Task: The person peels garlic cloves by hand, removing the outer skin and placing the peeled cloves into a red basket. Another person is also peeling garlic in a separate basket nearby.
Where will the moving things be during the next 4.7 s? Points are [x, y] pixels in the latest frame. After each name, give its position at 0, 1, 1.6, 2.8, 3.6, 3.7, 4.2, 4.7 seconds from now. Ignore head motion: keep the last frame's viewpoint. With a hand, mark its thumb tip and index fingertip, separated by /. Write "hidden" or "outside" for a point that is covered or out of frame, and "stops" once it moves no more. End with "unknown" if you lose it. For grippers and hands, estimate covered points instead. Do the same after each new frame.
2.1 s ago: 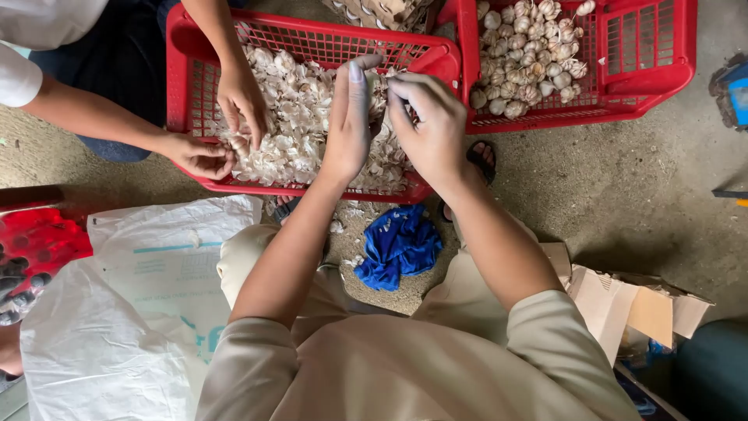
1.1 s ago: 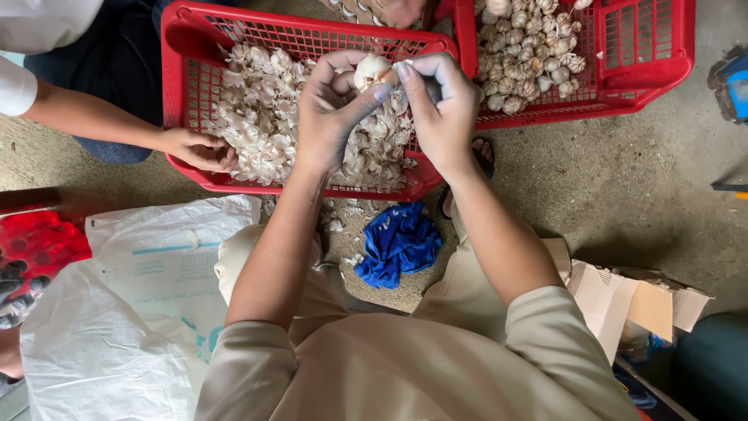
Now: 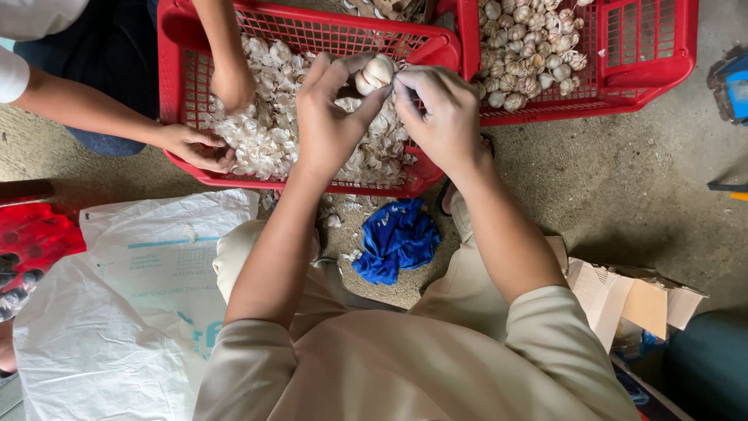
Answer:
garlic bulb with pinkish cloves: [375, 75] [385, 74] [384, 78] [386, 71] [379, 67] [381, 75] [391, 86] [390, 82]
left hand: [385, 88]/[372, 59] [394, 98]/[382, 56] [396, 96]/[386, 59] [392, 94]/[369, 65] [393, 94]/[381, 47] [401, 100]/[388, 54] [406, 109]/[392, 79] [400, 101]/[385, 60]
right hand: [400, 81]/[400, 79] [412, 77]/[408, 63] [411, 81]/[410, 74] [416, 79]/[411, 69] [411, 72]/[400, 73] [409, 71]/[400, 57] [411, 75]/[409, 71] [413, 77]/[411, 72]

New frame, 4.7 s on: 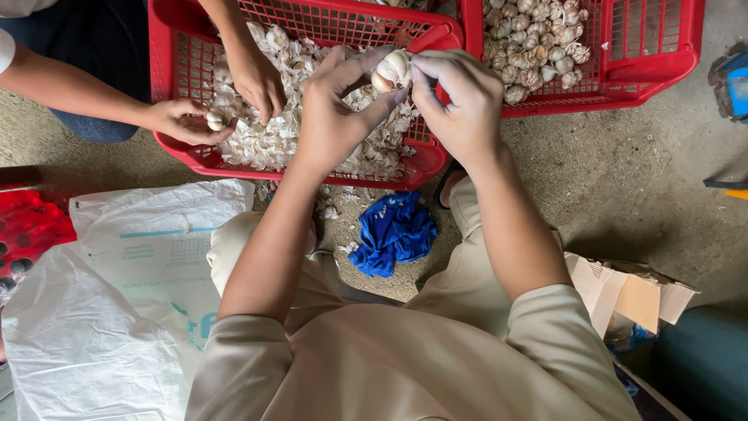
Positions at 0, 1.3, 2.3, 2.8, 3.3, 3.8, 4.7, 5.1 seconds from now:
garlic bulb with pinkish cloves: [392, 71] [388, 60] [390, 63] [390, 66] [388, 65] [479, 96] hidden hidden
left hand: [401, 92]/[386, 48] [397, 85]/[385, 52] [392, 84]/[389, 47] [393, 84]/[387, 49] [390, 80]/[384, 46] [364, 70]/[366, 59] [325, 100]/[324, 75] [333, 103]/[329, 82]
right hand: [416, 66]/[414, 61] [408, 67]/[416, 64] [409, 80]/[406, 50] [409, 80]/[408, 53] [417, 70]/[403, 51] [483, 71]/[477, 77] [334, 115]/[333, 106] [374, 131]/[349, 112]

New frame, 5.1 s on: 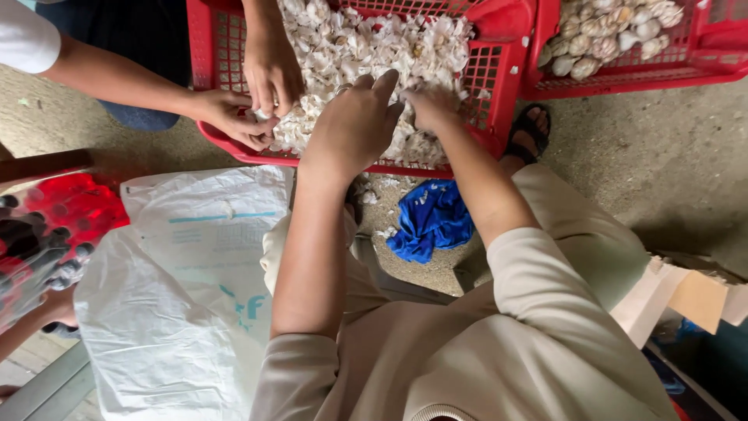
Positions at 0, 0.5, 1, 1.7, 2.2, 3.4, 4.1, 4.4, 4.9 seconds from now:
large white garlic bulb: hidden [450, 63] [461, 149] hidden hidden [517, 96] hidden hidden hidden
left hand: [399, 104]/[394, 78] [416, 91]/[415, 61] [471, 132]/[456, 109] [568, 89]/[533, 102] [545, 65]/[501, 97] [516, 48]/[551, 74] [553, 116]/[511, 115] [533, 93]/[510, 107] [502, 90]/[485, 107]
right hand: [426, 117]/[398, 95] [439, 85]/[457, 46] [455, 153]/[458, 138] [467, 109]/[459, 100] [505, 99]/[484, 122] [541, 87]/[543, 71] [507, 137]/[492, 155] [506, 146]/[489, 152] [576, 164]/[536, 185]

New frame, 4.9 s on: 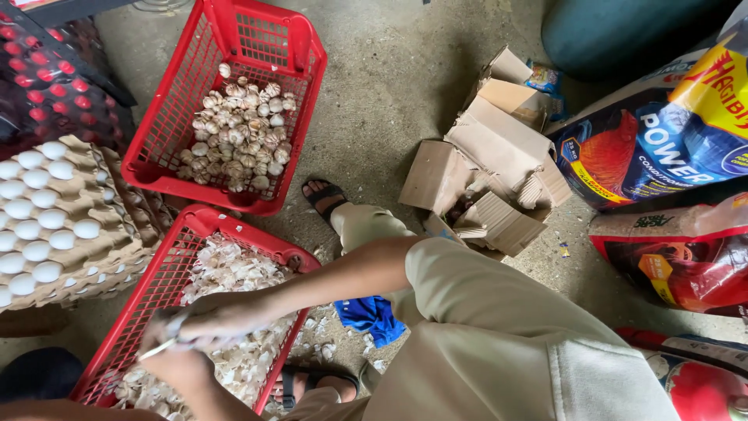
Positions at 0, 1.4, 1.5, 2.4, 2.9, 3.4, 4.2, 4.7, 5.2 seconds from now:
large white garlic bulb: hidden hidden hidden [177, 320] [153, 314] [125, 339] [124, 341] [127, 340] [115, 345]
left hand: [173, 313]/[185, 323] [165, 329]/[169, 315] [179, 312]/[170, 299] [146, 310]/[159, 314] [127, 315]/[152, 302] [111, 340]/[125, 325] [110, 344]/[120, 326] [109, 349]/[119, 337] [110, 351]/[102, 332]
right hand: [177, 334]/[195, 354] [182, 323]/[183, 330] [197, 310]/[191, 316] [180, 309]/[172, 312] [155, 293]/[145, 296] [136, 326]/[136, 322] [130, 345]/[118, 345] [145, 349]/[144, 340] [134, 353]/[109, 349]

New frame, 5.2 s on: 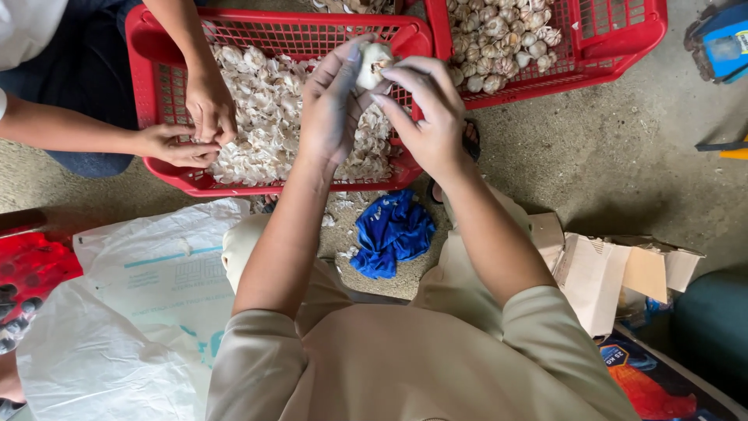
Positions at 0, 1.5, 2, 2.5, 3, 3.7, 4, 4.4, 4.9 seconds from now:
large white garlic bulb: [374, 66] [373, 62] [383, 66] [360, 50] [387, 65] [374, 51] [387, 58] [379, 55] [388, 54]
left hand: [359, 61]/[370, 40] [364, 62]/[367, 28] [379, 71]/[377, 38] [331, 46]/[353, 27] [367, 59]/[377, 53] [354, 56]/[362, 28] [369, 61]/[374, 51] [376, 69]/[363, 34] [372, 66]/[374, 25]
right hand: [377, 91]/[385, 67] [382, 92]/[396, 75] [393, 87]/[404, 82] [370, 110]/[378, 107] [400, 87]/[406, 83] [390, 84]/[404, 67] [392, 78]/[403, 72] [387, 84]/[405, 62] [401, 78]/[404, 63]

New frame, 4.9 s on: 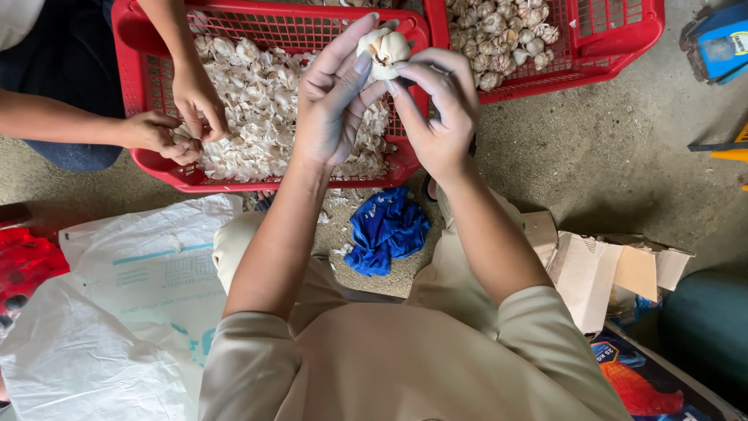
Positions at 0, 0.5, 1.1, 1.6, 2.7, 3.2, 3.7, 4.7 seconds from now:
large white garlic bulb: [383, 53] [382, 50] [385, 56] [349, 34] [341, 59] [364, 50] [372, 52] [379, 56]
left hand: [367, 65]/[369, 22] [371, 72]/[364, 34] [371, 71]/[367, 37] [325, 47]/[328, 19] [313, 41]/[356, 44] [346, 50]/[356, 26] [369, 61]/[363, 33] [377, 69]/[371, 37]
right hand: [396, 78]/[400, 64] [397, 74]/[404, 65] [401, 74]/[407, 69] [371, 97]/[385, 91] [378, 92]/[378, 88] [385, 90]/[386, 95] [386, 78]/[394, 65] [395, 79]/[403, 73]

